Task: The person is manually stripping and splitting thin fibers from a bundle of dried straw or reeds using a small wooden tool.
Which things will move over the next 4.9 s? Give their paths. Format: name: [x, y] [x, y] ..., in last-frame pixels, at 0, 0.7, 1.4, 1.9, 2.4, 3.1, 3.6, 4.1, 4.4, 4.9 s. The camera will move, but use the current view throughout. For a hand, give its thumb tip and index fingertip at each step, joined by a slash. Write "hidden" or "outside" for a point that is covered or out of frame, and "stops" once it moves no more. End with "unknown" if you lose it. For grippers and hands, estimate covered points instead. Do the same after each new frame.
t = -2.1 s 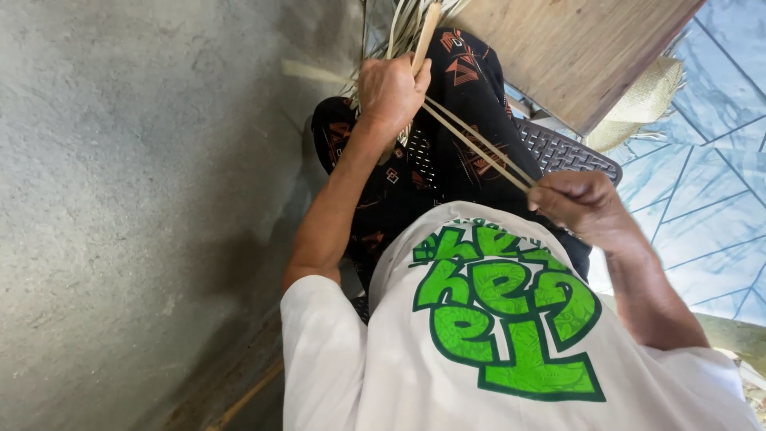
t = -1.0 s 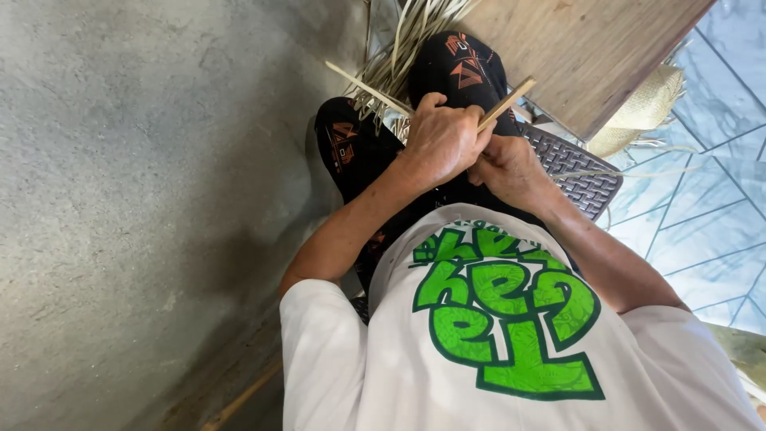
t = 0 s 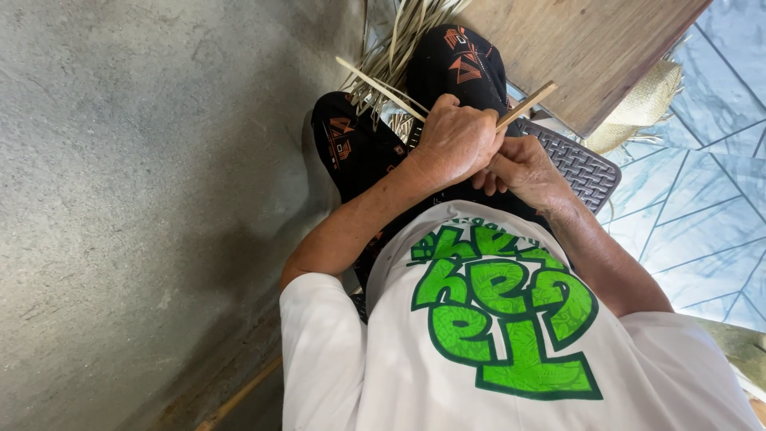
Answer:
flat wooden stick tool: [500, 122] [432, 35] [525, 173] [448, 79] [513, 115] [447, 67] [349, 81] [488, 186] [482, 203] [482, 203]
pale dried reed strip: [413, 111] [464, 117] [465, 77] [478, 128] [413, 109] [474, 131] [570, 99] [487, 84] [464, 106] [493, 128]
left hand: [509, 140]/[489, 134] [434, 36]/[421, 50] [527, 155]/[519, 156] [445, 54]/[442, 52] [507, 133]/[476, 146] [458, 62]/[444, 81] [352, 14]/[349, 54] [485, 171]/[467, 152] [490, 123]/[492, 117] [437, 99]/[437, 101]
right hand: [475, 155]/[475, 175] [502, 172]/[498, 196] [517, 147]/[513, 167] [504, 164]/[497, 185] [483, 172]/[485, 191] [507, 176]/[505, 200] [585, 160]/[573, 180] [528, 142]/[516, 151] [526, 156]/[518, 165] [558, 171]/[549, 176]

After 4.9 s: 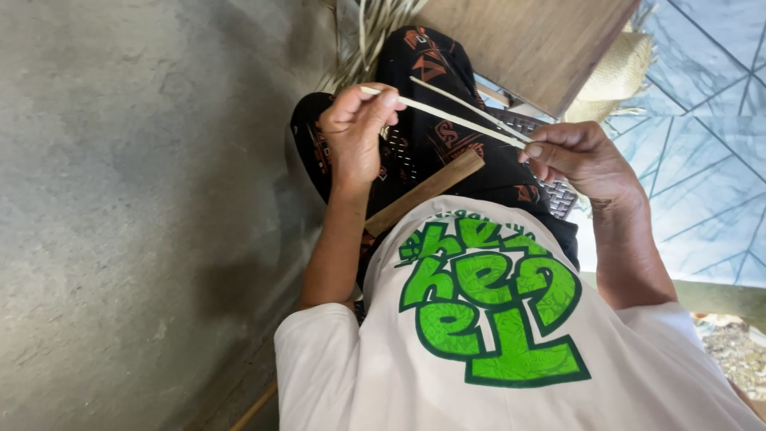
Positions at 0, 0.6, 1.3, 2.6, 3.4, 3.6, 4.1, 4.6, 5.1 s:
pale dried reed strip: [455, 117] [458, 116] [471, 142] [468, 157] stops
left hand: [394, 96]/[395, 98] [380, 98]/[382, 90] [459, 144]/[464, 135] [465, 164]/[467, 160] stops
right hand: [527, 151]/[520, 158] [532, 140]/[530, 133] [480, 140]/[479, 146] [455, 161]/[466, 157] [459, 165]/[469, 161] [458, 163]/[469, 160] [457, 159]/[469, 162] [464, 156]/[469, 160] [465, 158]/[470, 161]

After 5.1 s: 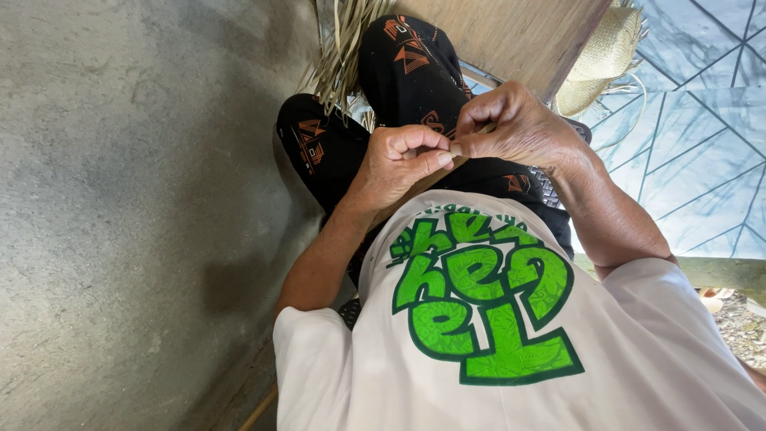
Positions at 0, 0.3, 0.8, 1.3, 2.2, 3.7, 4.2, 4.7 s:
pale dried reed strip: [451, 146] [451, 147] [449, 142] [450, 114] [454, 138] [474, 120] [487, 99] [481, 97]
left hand: [450, 159]/[451, 154] [451, 160]/[451, 154] [451, 150]/[450, 144] [437, 134]/[437, 124] [451, 147]/[454, 145] [456, 137]/[458, 147] [465, 147]/[465, 142] [465, 122]/[468, 135]
right hand: [451, 148]/[456, 152] [452, 149]/[455, 152] [448, 145]/[453, 148] [457, 116]/[465, 100] [458, 129]/[458, 124] [474, 108]/[479, 120] [510, 60]/[510, 82] [465, 110]/[472, 127]

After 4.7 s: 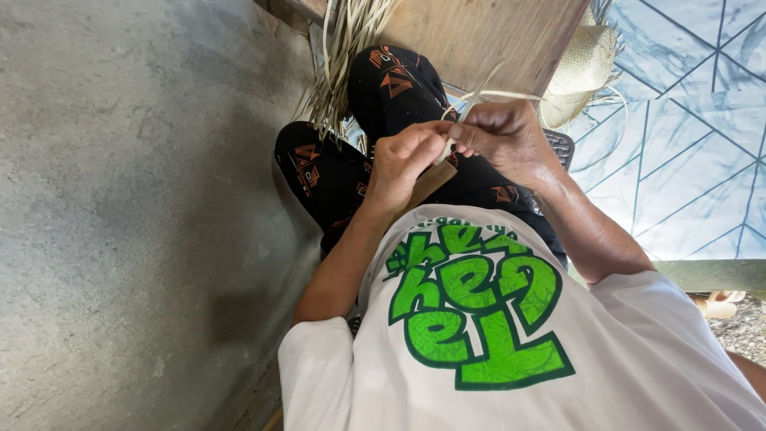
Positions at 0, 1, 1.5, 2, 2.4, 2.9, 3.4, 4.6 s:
pale dried reed strip: [461, 117] [481, 113] hidden hidden hidden hidden hidden hidden
pale dried reed strip: hidden hidden hidden hidden [340, 122] [341, 131] [319, 109] [414, 100]
left hand: [447, 141]/[452, 152] [460, 158]/[463, 150] [324, 176]/[327, 178] [282, 215]/[288, 216] [383, 154]/[384, 172] [283, 126]/[295, 146] [413, 117]/[420, 118] [409, 117]/[411, 106]
right hand: [447, 129]/[454, 144] [491, 88]/[502, 92] unknown

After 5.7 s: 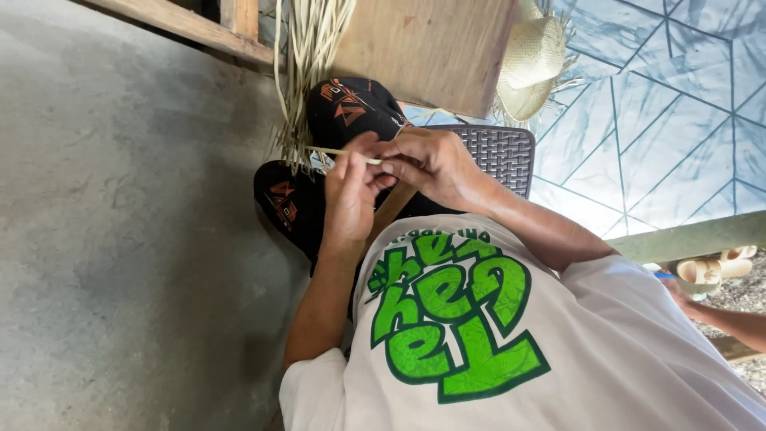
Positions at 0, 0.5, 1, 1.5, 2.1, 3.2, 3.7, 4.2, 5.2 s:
pale dried reed strip: [359, 157] [319, 162] [314, 158] [338, 154] [327, 158] [345, 151] [378, 151] [348, 178] [310, 170]
left hand: [358, 151]/[376, 137] [231, 146]/[252, 150] [345, 136]/[362, 140] [241, 129]/[265, 125] [302, 136]/[326, 131] [328, 133]/[355, 137] [401, 152]/[408, 175] [318, 142]/[329, 147] [351, 162]/[339, 138]
right hand: [378, 169]/[371, 163] [476, 167]/[473, 162] [412, 147]/[402, 140] [486, 148]/[482, 162] [390, 161]/[385, 168] [379, 174]/[383, 182] [358, 133]/[353, 135] [340, 171]/[332, 166] [370, 149]/[375, 166]

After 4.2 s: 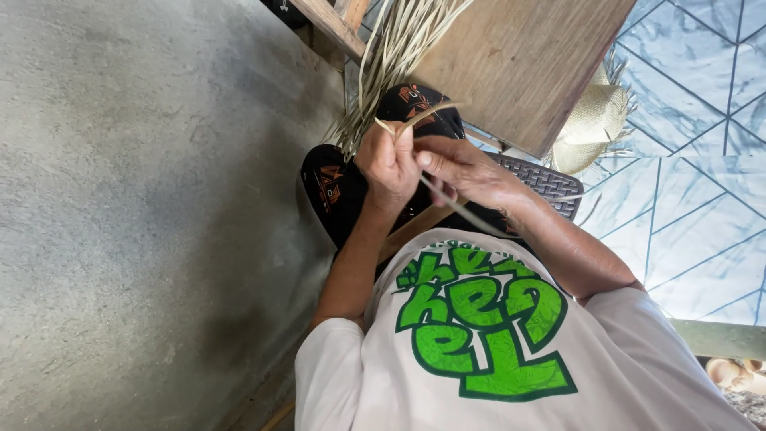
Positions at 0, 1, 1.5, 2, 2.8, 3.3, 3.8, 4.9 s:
pale dried reed strip: [416, 168] [383, 150] [408, 125] [422, 158] [436, 144] [418, 159] [341, 211] [485, 106]
left hand: [402, 126]/[408, 135] [426, 153]/[420, 129] [300, 128]/[299, 140] [428, 166]/[424, 154] [377, 157]/[374, 163] [435, 159]/[442, 151] [127, 269]/[141, 259] [381, 182]/[369, 158]
right hand: [414, 157]/[401, 154] [441, 148]/[439, 166] [518, 131]/[509, 137] [433, 172]/[436, 168] [510, 143]/[503, 132] [457, 165]/[448, 161] [504, 133]/[499, 130] [495, 201]/[493, 200]

